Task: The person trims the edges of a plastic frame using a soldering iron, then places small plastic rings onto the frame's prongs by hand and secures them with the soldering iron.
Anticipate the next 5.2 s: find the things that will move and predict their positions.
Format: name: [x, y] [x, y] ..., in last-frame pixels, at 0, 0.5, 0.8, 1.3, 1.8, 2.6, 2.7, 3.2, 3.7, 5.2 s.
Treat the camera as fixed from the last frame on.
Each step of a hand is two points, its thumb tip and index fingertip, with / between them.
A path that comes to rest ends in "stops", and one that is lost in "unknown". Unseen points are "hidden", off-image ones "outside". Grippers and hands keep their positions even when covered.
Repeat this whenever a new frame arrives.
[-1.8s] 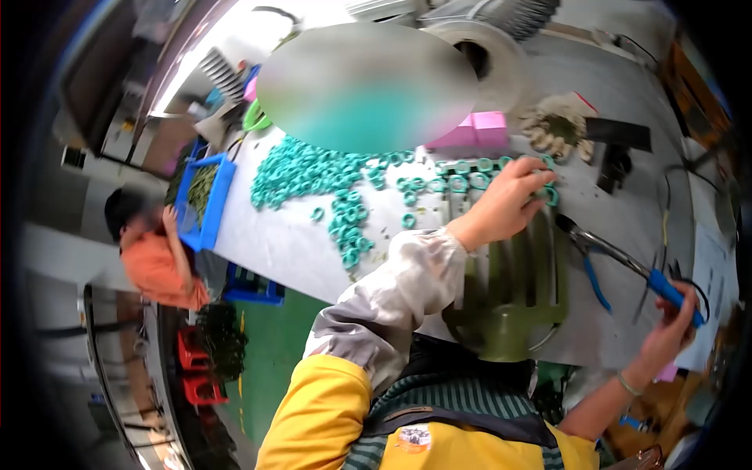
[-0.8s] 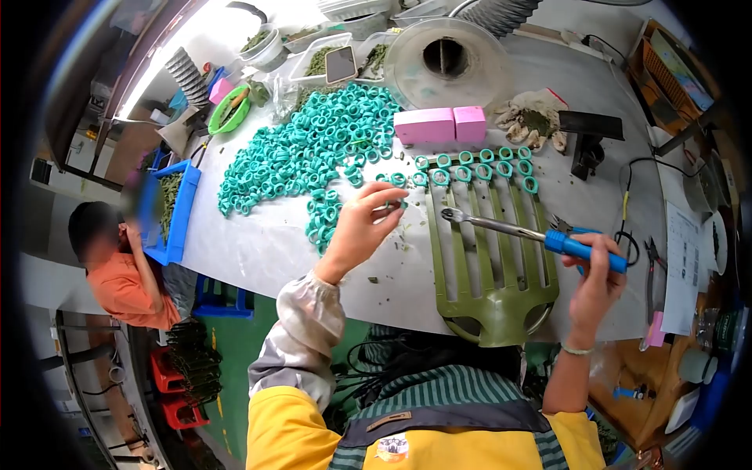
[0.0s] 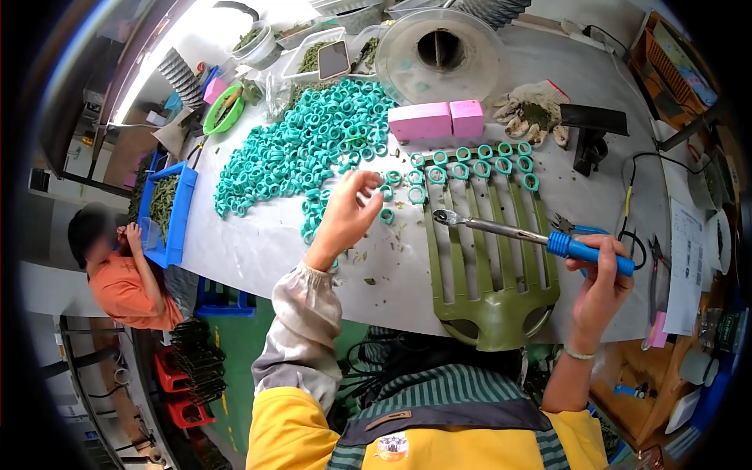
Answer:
blue-handled soldering iron: [538, 240] [536, 244] [542, 238] [544, 234] [545, 249] [566, 243] [563, 239] [570, 247] [566, 254] [588, 259]
teal plastic ring: [385, 215] [373, 220] [406, 203] [443, 198] stops
teal plastic ring: hidden hidden hidden hidden [325, 214] [451, 200] [463, 193] stops
teal plastic ring: hidden hidden hidden hidden hidden hidden hidden hidden [345, 194] [487, 187]
left hand: [385, 199]/[380, 182] [371, 226]/[370, 221] [411, 213]/[418, 194] [441, 205]/[451, 187] [324, 220]/[332, 206] [453, 211]/[463, 191] [460, 204]/[471, 185] [456, 192]/[463, 172] [350, 198]/[347, 202] [342, 206]/[328, 198]
right hand: [608, 243]/[590, 242] [608, 247]/[589, 247] [608, 244]/[590, 242] [605, 238]/[590, 240] [617, 251]/[599, 253] [626, 257]/[611, 255] [621, 251]/[605, 251] [634, 256]/[617, 259] [635, 263]/[617, 265] [650, 271]/[632, 274]

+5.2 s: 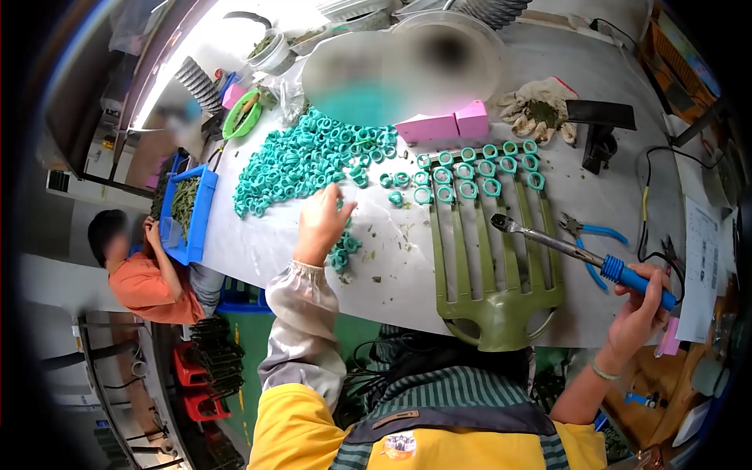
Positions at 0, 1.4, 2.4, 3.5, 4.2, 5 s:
blue-handled soldering iron: [591, 258] [593, 240] [575, 267] [545, 264] [536, 267] [517, 250]
teal plastic ring: hidden hidden hidden hidden [325, 209] [428, 217]
left hand: [352, 206]/[338, 199] [512, 195]/[525, 178] [341, 202]/[339, 191] [319, 203]/[323, 196] [328, 206]/[329, 200] [427, 226]/[433, 208]
right hand: [657, 272]/[638, 275] [639, 268]/[627, 263] [644, 283]/[625, 284] [626, 276]/[604, 279] [613, 278]/[593, 277] [580, 258]/[565, 259]

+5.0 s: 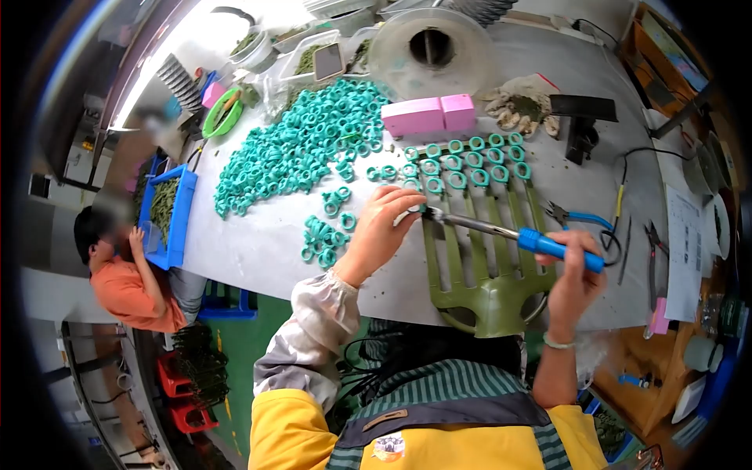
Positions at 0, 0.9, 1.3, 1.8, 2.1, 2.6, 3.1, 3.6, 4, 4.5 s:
blue-handled soldering iron: [512, 234] [529, 250] [531, 251] [537, 240] [530, 233] [546, 257] [550, 259] [551, 259] [565, 254] [556, 234]
teal plastic ring: [348, 221] [348, 221] [357, 220] [426, 208] [442, 206] [436, 203] stops
teal plastic ring: hidden hidden hidden hidden hidden hidden hidden [321, 202] [364, 203] [465, 201]
left hand: [419, 216]/[425, 198] [356, 219]/[359, 206] [367, 224]/[364, 213] [428, 217]/[436, 196] [438, 214]/[448, 196] [338, 215]/[325, 217] [314, 208]/[316, 202] [316, 206]/[322, 195] [368, 215]/[371, 193] [462, 209]/[474, 191]
right hand: [573, 239]/[559, 241] [604, 253]/[584, 256] [607, 253]/[586, 256] [601, 247]/[585, 246] [588, 239]/[572, 241] [616, 259]/[599, 263] [622, 262]/[604, 266] [625, 264]/[606, 268] [634, 263]/[615, 265] [611, 243]/[594, 245]

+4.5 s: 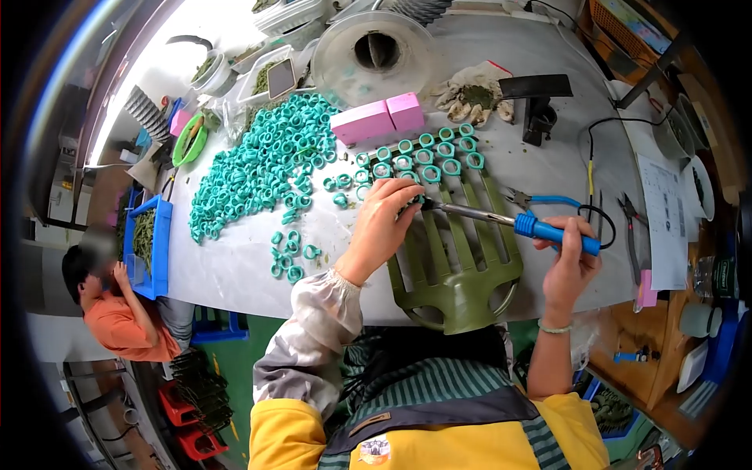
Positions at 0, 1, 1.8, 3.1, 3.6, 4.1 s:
blue-handled soldering iron: [510, 221] [528, 242] [545, 230] [559, 242] [555, 218] [569, 240]
teal plastic ring: hidden [283, 214] [433, 197] [437, 192] stops
teal plastic ring: hidden hidden hidden [334, 195] [465, 187] [459, 184]
left hand: [414, 208]/[422, 188] [278, 218]/[285, 206] [429, 207]/[437, 189] [338, 201]/[337, 179] [461, 196]/[472, 176] [336, 185]/[338, 172]
right hand: [572, 222]/[554, 227] [605, 238]/[584, 246] [612, 233]/[593, 236] [631, 247]/[612, 251] [614, 227]/[598, 228] [641, 247]/[623, 250]

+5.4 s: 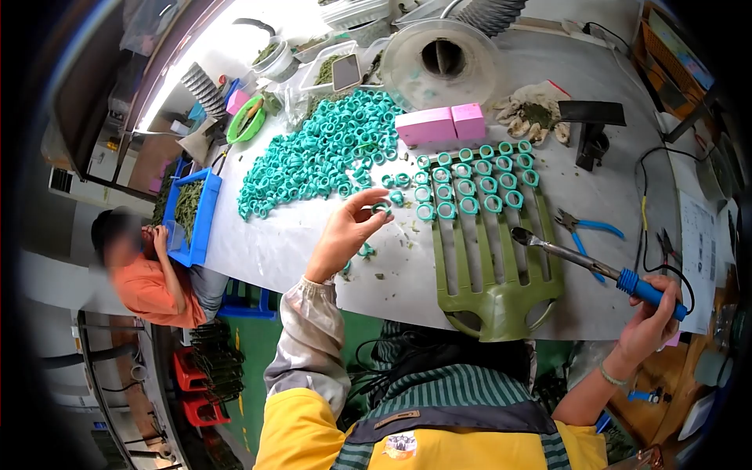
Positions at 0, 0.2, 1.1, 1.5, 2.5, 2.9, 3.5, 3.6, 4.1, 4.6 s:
blue-handled soldering iron: [607, 271] [617, 271] [622, 253] [621, 274] [563, 267] [526, 260] [539, 273] [536, 275] [551, 270] [539, 255]
teal plastic ring: [381, 209] [435, 204] [541, 201] [534, 196] stops
teal plastic ring: hidden hidden hidden hidden [392, 231] [425, 236] stops
teal plastic ring: hidden hidden hidden hidden hidden hidden hidden hidden [369, 231] [453, 233]
left hand: [390, 213]/[391, 202] [445, 212]/[451, 195] [538, 207]/[550, 192] [359, 200]/[355, 190] [397, 238]/[402, 219] [427, 245]/[431, 225] [340, 216]/[342, 208] [310, 228]/[300, 225] [372, 239]/[377, 218] [449, 242]/[461, 225]
right hand: [671, 286]/[654, 289] [676, 289]/[659, 290] [670, 274]/[655, 272] [681, 293]/[666, 289] [633, 273]/[615, 277] [590, 259]/[576, 262] [611, 269]/[596, 276] [610, 270]/[594, 277] [625, 271]/[608, 276] [602, 256]/[588, 260]

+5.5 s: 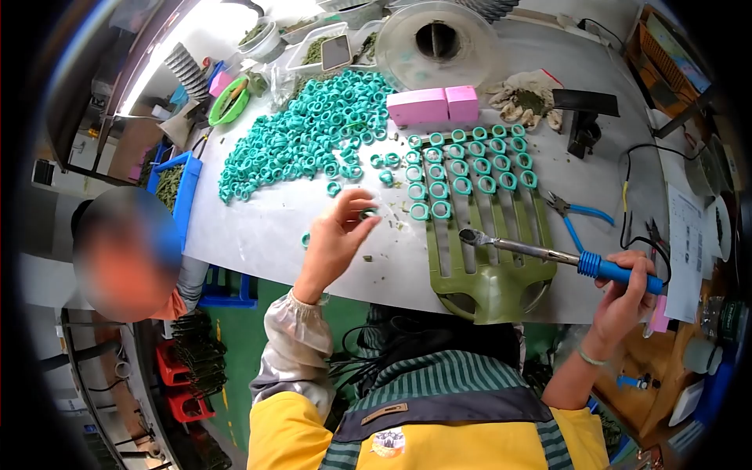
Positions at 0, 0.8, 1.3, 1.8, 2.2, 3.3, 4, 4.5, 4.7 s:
blue-handled soldering iron: [568, 258] [579, 249] [574, 261] [583, 259] [586, 245] [597, 264] [601, 244] [612, 270] [607, 268]
teal plastic ring: [368, 214] [466, 206] stops
teal plastic ring: hidden [330, 248] [330, 247] [356, 211] [489, 208] stops
teal plastic ring: [334, 188] [334, 188] [334, 188] [334, 188] [334, 188] [338, 196] [517, 204] stops
left hand: [375, 218]/[372, 200] [463, 215]/[473, 193] [341, 247]/[333, 236] [362, 219]/[365, 202] [486, 217]/[496, 198] [342, 202]/[338, 198] [515, 212]/[526, 194] [337, 186]/[339, 180] [316, 210]/[320, 199]
right hand: [639, 261]/[622, 265] [644, 256]/[628, 260] [644, 265]/[628, 270] [654, 268]/[636, 271] [645, 256]/[631, 257] [664, 276]/[646, 277] [655, 260]/[640, 261] [672, 284]/[657, 284] [669, 281]/[654, 282]

